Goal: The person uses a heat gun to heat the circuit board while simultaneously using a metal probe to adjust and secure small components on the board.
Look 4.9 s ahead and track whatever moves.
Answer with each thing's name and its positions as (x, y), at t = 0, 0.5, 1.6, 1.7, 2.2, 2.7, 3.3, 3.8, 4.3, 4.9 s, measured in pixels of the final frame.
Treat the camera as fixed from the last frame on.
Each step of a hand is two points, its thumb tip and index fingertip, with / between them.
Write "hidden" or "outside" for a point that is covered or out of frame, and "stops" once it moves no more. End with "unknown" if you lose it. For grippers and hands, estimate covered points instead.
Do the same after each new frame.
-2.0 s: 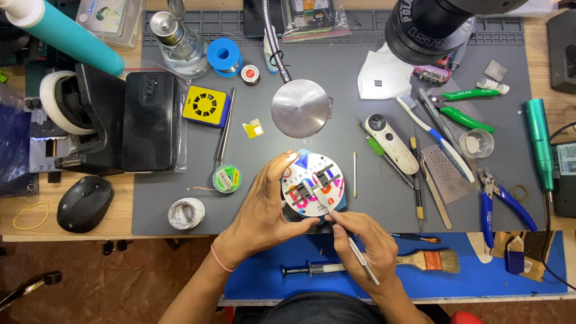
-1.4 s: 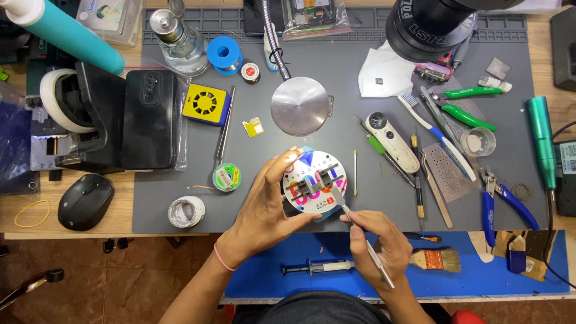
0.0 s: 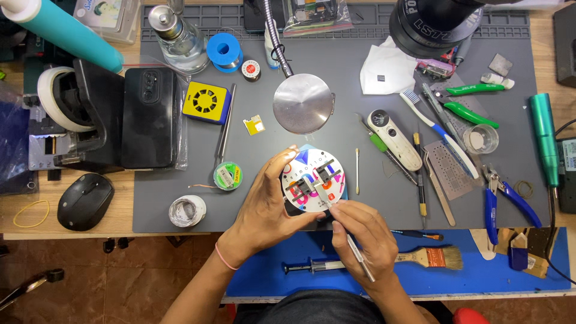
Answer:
metal probe with flat blade: (347, 234) (346, 233) (346, 232) (346, 232) (363, 229) (355, 238) (348, 237) (332, 237) stops
left hand: (321, 215)/(293, 158) (320, 214)/(294, 158) (321, 214)/(294, 158) (322, 214)/(294, 158) (315, 215)/(301, 155) (331, 213)/(296, 167) (315, 216)/(282, 162) (302, 205)/(279, 160) stops
right hand: (336, 222)/(333, 213) (335, 220)/(332, 211) (336, 218)/(332, 210) (335, 217)/(332, 209) (355, 223)/(353, 208) (346, 227)/(347, 210) (335, 228)/(337, 209) (322, 224)/(319, 210) stops

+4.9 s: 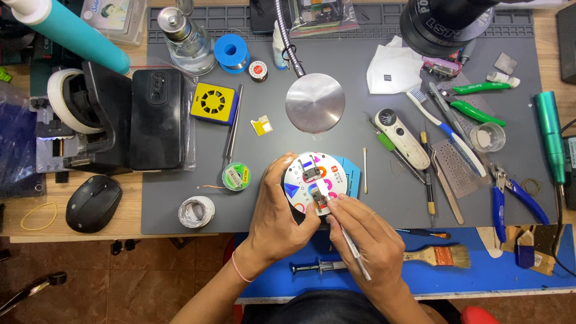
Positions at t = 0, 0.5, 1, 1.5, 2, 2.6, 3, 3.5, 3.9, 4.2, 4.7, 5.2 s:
metal probe with flat blade: (345, 231) (346, 231) (345, 230) (346, 229) (354, 227) (375, 193) (370, 163) (392, 193) (379, 189) (382, 189) (379, 189) (375, 184)
left hand: (312, 204)/(291, 161) (312, 204)/(292, 162) (312, 204)/(292, 162) (313, 205)/(292, 162) (312, 206)/(296, 164) (326, 220)/(296, 168) (325, 219)/(298, 170) (340, 212)/(288, 158) (341, 210)/(293, 158) (322, 212)/(307, 156) (309, 187)/(302, 158) (309, 187)/(305, 161)
right hand: (332, 219)/(329, 205) (333, 219)/(331, 205) (334, 219)/(331, 204) (333, 219)/(330, 203) (341, 217)/(339, 198) (347, 194)/(359, 166) (336, 184)/(350, 139) (368, 191)/(365, 168) (346, 199)/(357, 172) (364, 193)/(365, 168) (353, 189)/(357, 176) (356, 181)/(357, 175)

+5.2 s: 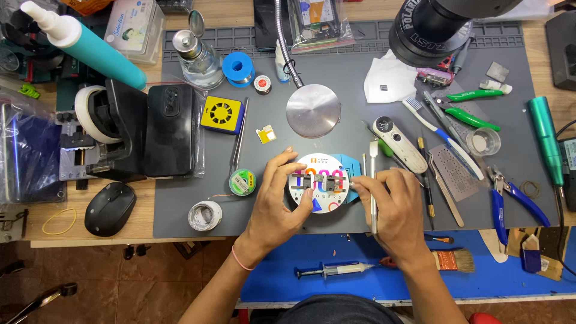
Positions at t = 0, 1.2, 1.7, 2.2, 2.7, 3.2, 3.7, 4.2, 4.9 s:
metal probe with flat blade: (373, 187) (346, 161) (345, 157) (346, 151) (351, 150) (351, 154) (352, 157) (354, 157) (380, 156)
tiny green circuit board: (320, 183) (318, 151) (320, 148) (321, 145) (322, 142) (320, 143) (318, 145) (320, 147) (315, 143)
left hand: (311, 191)/(306, 166) (315, 152)/(313, 145) (319, 146)/(316, 139) (308, 139)/(313, 139) (318, 145)/(319, 139) (321, 148)/(320, 140) (322, 152)/(316, 141) (321, 155)/(313, 143) (315, 147)/(311, 138)
right hand: (356, 185)/(356, 179) (326, 158)/(333, 150) (326, 144)/(329, 143) (325, 145)/(331, 142) (331, 143)/(334, 140) (328, 147)/(333, 141) (328, 148)/(331, 144) (331, 147)/(335, 146) (367, 150)/(358, 132)

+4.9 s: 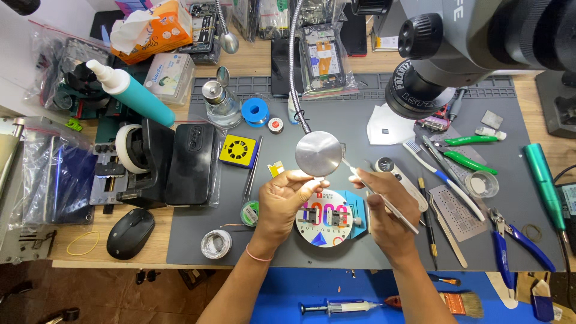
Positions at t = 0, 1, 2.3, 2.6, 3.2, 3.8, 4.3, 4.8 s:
metal probe with flat blade: (379, 195) (356, 233) (378, 230) (372, 228) (359, 209) (352, 208) (365, 228) (357, 227)
tiny green circuit board: (320, 180) (319, 185) (328, 189) (324, 186) (326, 188) (325, 186) (317, 181) (316, 181)
left hand: (320, 184)/(318, 176) (318, 192)/(315, 185) (323, 196)/(326, 186) (319, 190)/(323, 182) (320, 189)/(318, 181) (327, 194)/(321, 177) (316, 188)/(311, 179) (315, 190)/(311, 179)
right hand: (367, 189)/(360, 173) (338, 212)/(335, 200) (358, 203)/(357, 181) (355, 205)/(347, 186) (344, 203)/(343, 193) (334, 193)/(336, 189) (354, 218)/(354, 201) (346, 219)/(343, 206)

